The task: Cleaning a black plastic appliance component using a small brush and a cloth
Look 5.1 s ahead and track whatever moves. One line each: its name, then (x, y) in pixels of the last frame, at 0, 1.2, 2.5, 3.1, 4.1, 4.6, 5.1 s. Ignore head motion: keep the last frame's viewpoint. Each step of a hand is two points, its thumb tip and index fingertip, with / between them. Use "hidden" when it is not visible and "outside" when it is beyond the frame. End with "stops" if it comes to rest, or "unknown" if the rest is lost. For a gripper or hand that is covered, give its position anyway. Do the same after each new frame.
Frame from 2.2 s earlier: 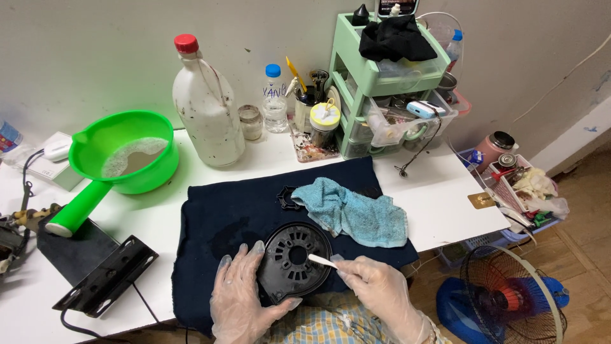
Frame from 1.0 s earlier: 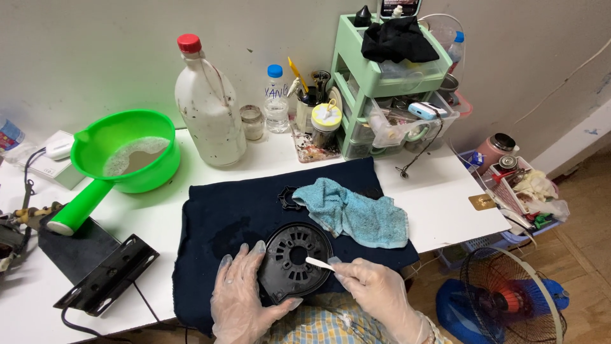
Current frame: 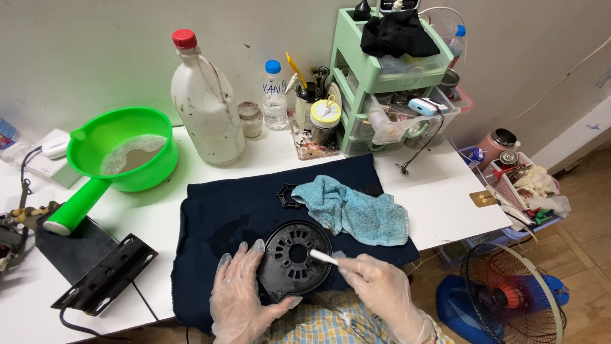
white toothbrush: (328, 259) (333, 256) (333, 268) (328, 278) (335, 286) (329, 286) (330, 282)
right hand: (344, 271)/(339, 261) (347, 269)/(342, 257) (346, 283)/(344, 274) (343, 288)/(343, 282) (353, 295)/(347, 287) (341, 291)/(344, 287) (342, 289)/(342, 286)

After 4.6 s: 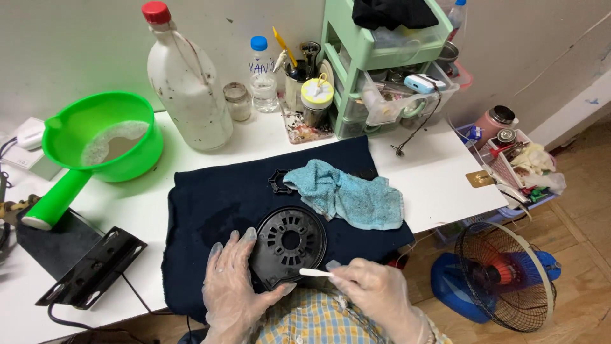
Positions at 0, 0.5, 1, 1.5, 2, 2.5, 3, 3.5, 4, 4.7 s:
white toothbrush: (320, 273) (321, 269) (315, 277) (333, 248) (318, 216) (323, 220) (326, 220) stops
right hand: (332, 278)/(335, 274) (334, 276)/(334, 272) (329, 285)/(327, 281) (346, 257)/(346, 251) (326, 224)/(331, 218) (332, 228)/(334, 224) (338, 228)/(341, 226) (342, 231)/(344, 227) (337, 233)/(341, 228) (337, 235)/(337, 230)

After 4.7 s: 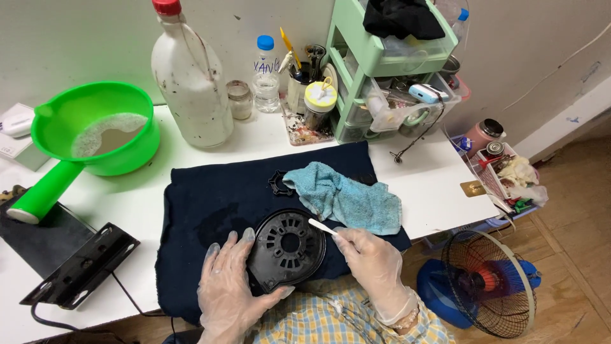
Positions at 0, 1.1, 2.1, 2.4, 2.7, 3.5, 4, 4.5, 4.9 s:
white toothbrush: (326, 228) (267, 230) (260, 235) (253, 246) (253, 244) (302, 211) (329, 241) (329, 251) (333, 255)
right hand: (338, 239)/(337, 235) (275, 227)/(282, 221) (268, 228)/(268, 221) (262, 235)/(263, 234) (260, 240)/(264, 235) (311, 215)/(320, 213) (343, 249)/(342, 244) (343, 261)/(342, 255) (346, 268)/(346, 264)

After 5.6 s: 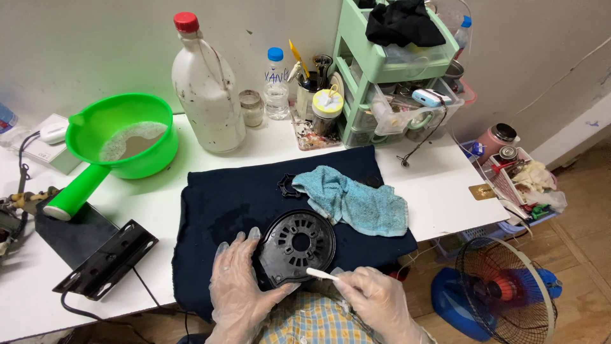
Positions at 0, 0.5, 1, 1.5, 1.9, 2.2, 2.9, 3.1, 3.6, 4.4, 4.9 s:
white toothbrush: (325, 275) (307, 286) (292, 286) (296, 282) (319, 273) (330, 268) (332, 266) (333, 266) (337, 262) (339, 257) (339, 247)
right hand: (340, 283)/(339, 282) (322, 287)/(323, 285) (308, 289)/(307, 286) (312, 284)/(313, 280) (333, 279)/(334, 273) (345, 276)/(345, 274) (345, 279)/(344, 272) (345, 278)/(345, 273) (350, 275)/(350, 268) (352, 267)/(350, 259) (353, 258)/(351, 251)

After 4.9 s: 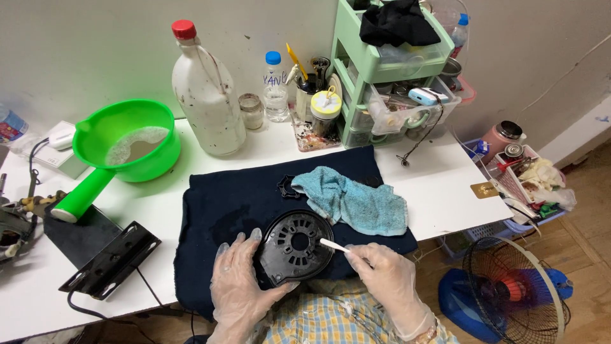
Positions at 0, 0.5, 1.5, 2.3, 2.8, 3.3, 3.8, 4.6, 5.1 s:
white toothbrush: (337, 247) (335, 235) (309, 274) (287, 280) (281, 276) (278, 271) (275, 265) (275, 263) (281, 273)
right hand: (351, 257)/(349, 250) (348, 246)/(347, 240) (325, 281)/(324, 280) (301, 281)/(316, 293) (295, 279)/(306, 285) (291, 274)/(298, 276) (288, 266)/(296, 267) (287, 263)/(295, 265) (294, 277)/(302, 277)

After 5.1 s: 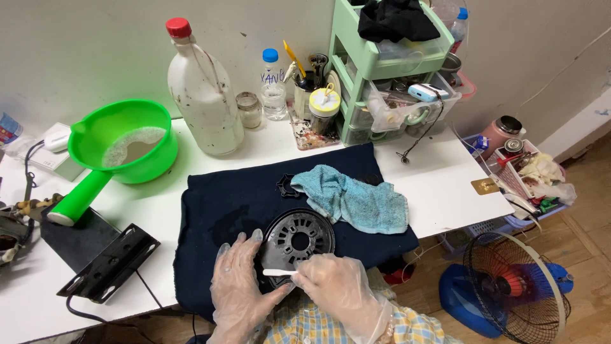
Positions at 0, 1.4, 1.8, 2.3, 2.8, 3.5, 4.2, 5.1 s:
white toothbrush: (282, 272) (290, 284) (292, 283) (314, 279) (339, 269) (291, 285) (316, 276) (323, 218)
right hand: (295, 276)/(303, 275) (306, 287)/(309, 287) (308, 287)/(310, 286) (329, 283)/(331, 282) (353, 279)/(354, 275) (307, 288)/(310, 287) (328, 281)/(331, 280) (330, 224)/(334, 223)

